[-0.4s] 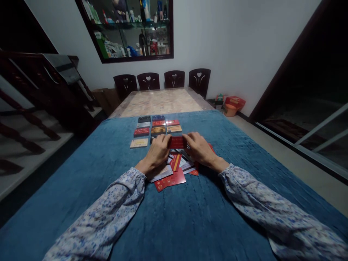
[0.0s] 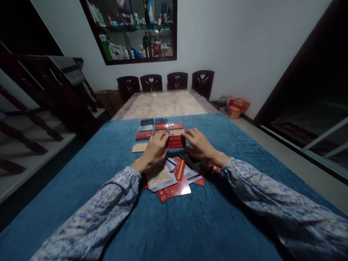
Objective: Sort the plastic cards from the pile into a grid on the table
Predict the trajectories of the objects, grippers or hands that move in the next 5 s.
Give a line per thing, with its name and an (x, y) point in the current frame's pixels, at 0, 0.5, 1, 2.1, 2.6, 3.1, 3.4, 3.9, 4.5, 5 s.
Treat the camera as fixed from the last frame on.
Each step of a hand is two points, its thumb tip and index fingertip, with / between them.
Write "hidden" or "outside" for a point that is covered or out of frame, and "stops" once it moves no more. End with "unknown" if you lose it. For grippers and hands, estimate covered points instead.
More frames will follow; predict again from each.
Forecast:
red plastic card: (175, 142) (163, 129) (161, 125) stops
left hand: (166, 149)/(171, 137) (156, 137)/(160, 129) (155, 131)/(158, 126) (156, 132)/(158, 128) (157, 132)/(158, 128) (155, 129)/(158, 127) (157, 127)/(160, 125) (163, 133)/(166, 132) (176, 144)/(183, 142) (180, 153)/(192, 150)
right hand: (185, 146)/(179, 136) (172, 135)/(168, 129) (168, 129)/(167, 126) (168, 130)/(167, 129) (168, 130)/(168, 129) (168, 130)/(168, 127) (171, 127)/(170, 124) (185, 130)/(184, 131) (196, 141)/(195, 143) (195, 154)/(196, 153)

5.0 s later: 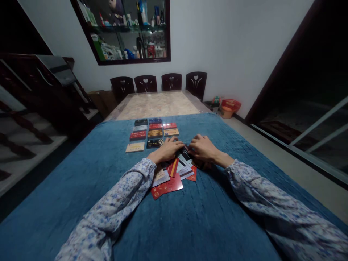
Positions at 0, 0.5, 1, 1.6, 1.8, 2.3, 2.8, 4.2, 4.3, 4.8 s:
black card with white text: (185, 153) (184, 154) (185, 153) (186, 149) (186, 148) (185, 147) (184, 147) (185, 149) (186, 150) (183, 146)
left hand: (173, 152)/(186, 148) (177, 152)/(184, 150) (190, 160)/(183, 152) (186, 158)/(183, 158) (185, 158)/(184, 159) (181, 156)/(182, 157) (186, 157)/(178, 154) (181, 154)/(178, 158) (181, 152)/(178, 157) (175, 146)/(176, 150)
right hand: (188, 152)/(189, 151) (186, 153)/(186, 151) (191, 150)/(187, 151) (187, 148)/(184, 148) (188, 148)/(183, 148) (187, 147)/(183, 145) (189, 148)/(180, 143) (190, 148)/(184, 149) (188, 146)/(184, 148) (187, 141)/(183, 144)

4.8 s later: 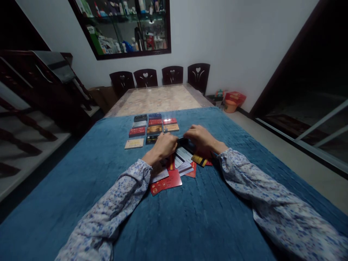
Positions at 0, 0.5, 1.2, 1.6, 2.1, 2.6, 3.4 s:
black card with white text: (183, 142) (179, 140) (179, 139) (179, 137) (178, 134) (165, 130) (141, 120)
left hand: (175, 142)/(176, 146) (171, 141)/(175, 139) (170, 144)/(173, 137) (170, 143)/(173, 136) (166, 141)/(171, 132) (156, 139)/(160, 130) (137, 127)/(140, 120)

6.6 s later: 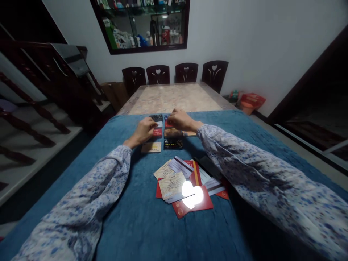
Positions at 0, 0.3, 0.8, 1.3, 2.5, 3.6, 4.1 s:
beige printed card: (173, 186) (173, 186) (173, 186) (173, 186) (173, 184) (173, 174) (173, 170)
left hand: (155, 126)/(158, 128) (161, 136)/(165, 137) (168, 152)/(172, 155) (168, 172)/(171, 171) (168, 193)/(168, 187) (160, 175)/(167, 166) (159, 174)/(165, 163)
right hand: (169, 123)/(168, 125) (174, 131)/(175, 133) (180, 146)/(181, 148) (183, 163)/(184, 165) (183, 187)/(179, 180) (183, 168)/(175, 163) (183, 169)/(175, 161)

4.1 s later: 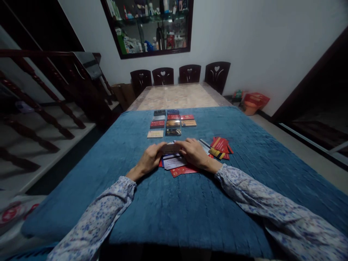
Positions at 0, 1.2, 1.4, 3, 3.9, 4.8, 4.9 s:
beige printed card: (171, 148) (163, 139) (160, 136) (155, 134) stops
left hand: (161, 153)/(166, 145) (156, 144)/(159, 132) (153, 142)/(157, 131) unknown
right hand: (180, 150)/(174, 144) (171, 141)/(166, 133) (168, 140)/(164, 131) (163, 137)/(163, 137) (162, 136)/(163, 134) (179, 132)/(180, 135) (182, 135)/(182, 138)

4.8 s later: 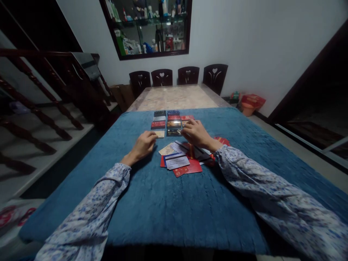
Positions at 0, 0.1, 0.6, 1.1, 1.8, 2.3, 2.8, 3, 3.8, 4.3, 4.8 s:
lavender card with dark stripe: (177, 161) (177, 161) (177, 161) (175, 161) (176, 160) (176, 161) (177, 159) (177, 158) (176, 156) stops
left hand: (154, 140)/(159, 139) (156, 142)/(161, 140) (164, 154)/(168, 151) (170, 167)/(173, 159) (171, 166)/(171, 166) (171, 166)/(169, 169) (169, 161)/(170, 163) (167, 158)/(171, 158) (166, 155)/(171, 155) (168, 154)/(171, 153) (163, 154)/(170, 152)
right hand: (181, 132)/(181, 135) (183, 135)/(183, 138) (187, 150)/(185, 150) (183, 166)/(178, 157) (184, 163)/(180, 163) (183, 165)/(181, 164) (186, 158)/(183, 160) (185, 155)/(184, 156) (186, 154)/(182, 154) (185, 153)/(181, 152) (185, 150)/(181, 150)

